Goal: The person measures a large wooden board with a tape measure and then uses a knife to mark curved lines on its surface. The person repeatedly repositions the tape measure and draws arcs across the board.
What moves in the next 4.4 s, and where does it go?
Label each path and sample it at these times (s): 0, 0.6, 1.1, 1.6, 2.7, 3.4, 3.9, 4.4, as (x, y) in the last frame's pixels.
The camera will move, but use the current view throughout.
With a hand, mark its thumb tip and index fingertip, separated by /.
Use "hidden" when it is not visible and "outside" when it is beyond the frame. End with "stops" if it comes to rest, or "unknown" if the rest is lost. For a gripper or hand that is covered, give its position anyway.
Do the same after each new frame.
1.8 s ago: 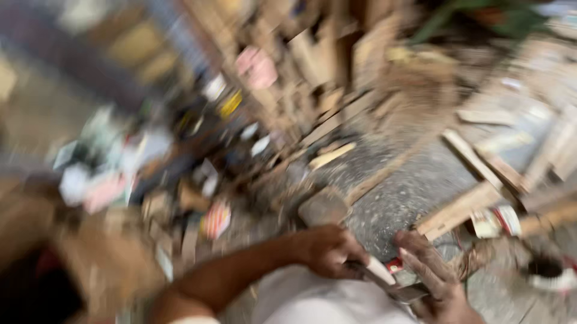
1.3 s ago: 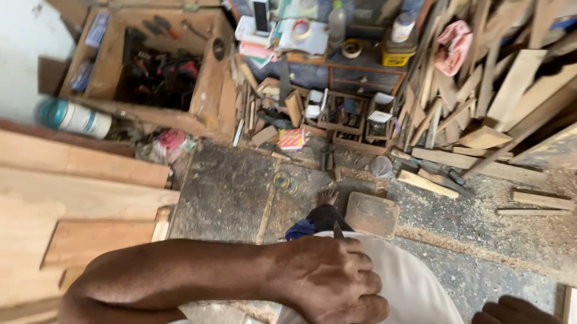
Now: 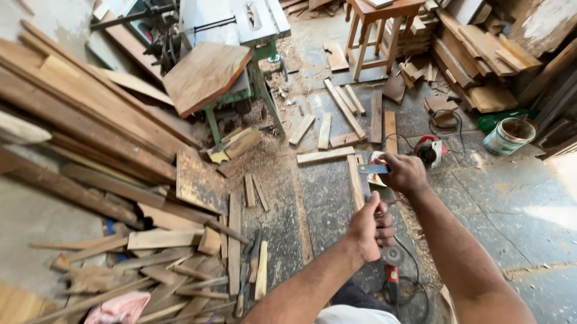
large dark metal divider compass: (374, 171) (383, 131) (371, 122) (386, 91) (332, 34) outside hidden hidden
left hand: (373, 192)/(382, 212) (377, 144)/(375, 157) (350, 119)/(344, 124) (319, 71)/(319, 72) (267, 24)/(267, 30) (265, 7)/(264, 10) (286, 27)/(287, 38) (314, 26)/(313, 31)
right hand: (373, 160)/(380, 157) (389, 124)/(391, 115) (380, 115)/(366, 124) (374, 95)/(373, 98) (337, 34)/(340, 37) outside/(293, 4) outside outside

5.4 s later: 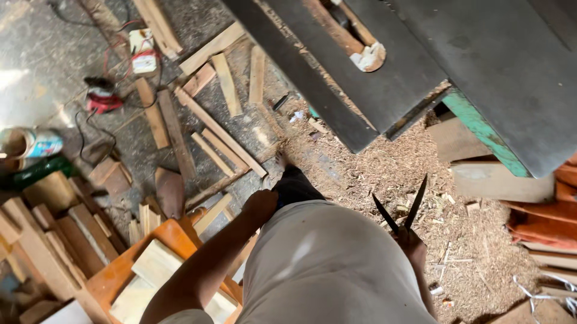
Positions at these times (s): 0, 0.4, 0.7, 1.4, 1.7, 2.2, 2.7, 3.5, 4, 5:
large dark metal divider compass: (406, 222) (396, 192) (318, 106) (207, 19) outside outside outside outside outside outside
blue tape measure: hidden (229, 164) (290, 146) (191, 78) (148, 48) outside outside outside outside outside
left hand: (276, 199)/(273, 200) (215, 186)/(219, 170) (260, 161)/(267, 140) (197, 79)/(200, 66) (151, 46)/(155, 43) outside outside outside outside outside
right hand: (396, 222)/(394, 225) (391, 199)/(388, 196) (316, 111)/(306, 107) (203, 45)/(204, 40) outside outside outside outside outside outside

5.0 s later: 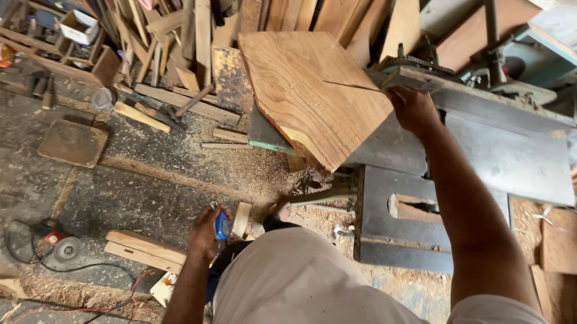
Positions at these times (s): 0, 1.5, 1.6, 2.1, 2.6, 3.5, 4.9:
large dark metal divider compass: (359, 86) (318, 133) (320, 128) (367, 100) (349, 112) (310, 136) (295, 140)
blue tape measure: (222, 225) (260, 151) (256, 151) (232, 142) (225, 146) (275, 136) (206, 104)
left hand: (216, 209)/(221, 210) (268, 150)/(268, 148) (266, 148)/(267, 147) (242, 139)/(243, 138) (229, 130)/(232, 134) (286, 138)/(285, 124) (214, 104)/(210, 105)
right hand: (389, 95)/(386, 89) (343, 124)/(334, 118) (347, 122)/(333, 114) (386, 85)/(386, 78) unknown

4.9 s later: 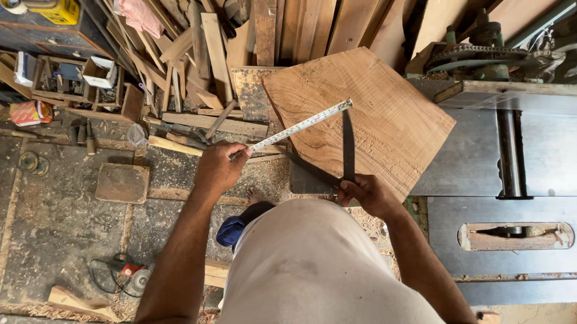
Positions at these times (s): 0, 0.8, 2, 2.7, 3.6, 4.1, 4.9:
large dark metal divider compass: (343, 173) (355, 159) (342, 226) (374, 211) (410, 215) (412, 214) (428, 183)
blue tape measure: (242, 153) (242, 152) (304, 208) (310, 180) (292, 199) (301, 199) (290, 190)
left hand: (251, 153)/(246, 151) (253, 150)/(248, 148) (315, 209)/(307, 218) (328, 173)/(322, 182) (299, 197)/(293, 204) (307, 197)/(298, 201) (298, 174)/(298, 181)
right hand: (345, 182)/(342, 193) (351, 172)/(347, 182) (341, 231)/(342, 213) (373, 226)/(370, 208) (420, 232)/(422, 221) (425, 230)/(426, 216) (450, 194)/(449, 186)

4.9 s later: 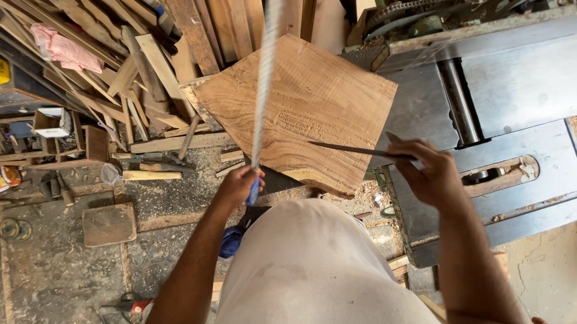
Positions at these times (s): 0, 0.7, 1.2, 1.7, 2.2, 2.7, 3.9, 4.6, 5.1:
large dark metal divider compass: (370, 151) (338, 96) (337, 79) (334, 85) (335, 84) (334, 81) hidden (380, 110) (374, 97)
blue tape measure: (253, 190) (239, 220) (238, 227) (231, 228) (233, 229) (235, 227) (230, 238) (234, 211) (241, 221)
left hand: (257, 173)/(261, 179) (239, 202)/(247, 205) (237, 209)/(244, 211) (229, 212)/(237, 214) (232, 213)/(239, 215) (234, 211)/(241, 213) (227, 222)/(234, 222) (233, 197)/(239, 198) (238, 200)/(244, 198)
right hand: (391, 157)/(389, 149) (360, 82)/(349, 81) (353, 64)/(348, 61) (348, 66)/(343, 64) (350, 64)/(345, 63) (332, 70)/(327, 54) (509, 70)/(511, 60) (389, 106)/(389, 90) (380, 91)/(382, 75)

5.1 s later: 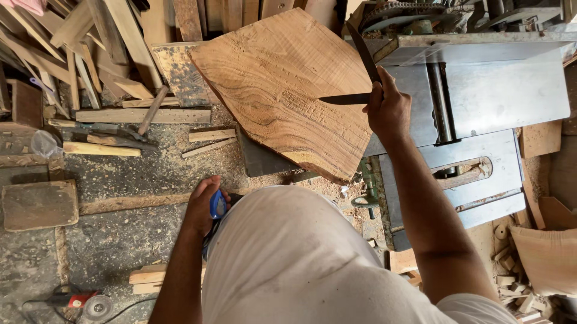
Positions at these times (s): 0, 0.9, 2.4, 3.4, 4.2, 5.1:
large dark metal divider compass: (370, 88) (363, 82) (334, 103) (365, 92) (368, 92) (339, 142)
blue tape measure: (217, 204) (261, 135) (244, 176) (293, 115) (294, 115) (207, 174)
left hand: (215, 183)/(221, 180) (276, 137)/(275, 131) (256, 172)/(255, 167) (323, 118)/(321, 116) (319, 118)/(321, 116) (219, 165)/(215, 161)
right hand: (376, 83)/(379, 67) (385, 62)/(379, 67) (344, 111)/(335, 105) (384, 74)/(381, 71) (384, 75)/(382, 74) (365, 135)/(341, 128)

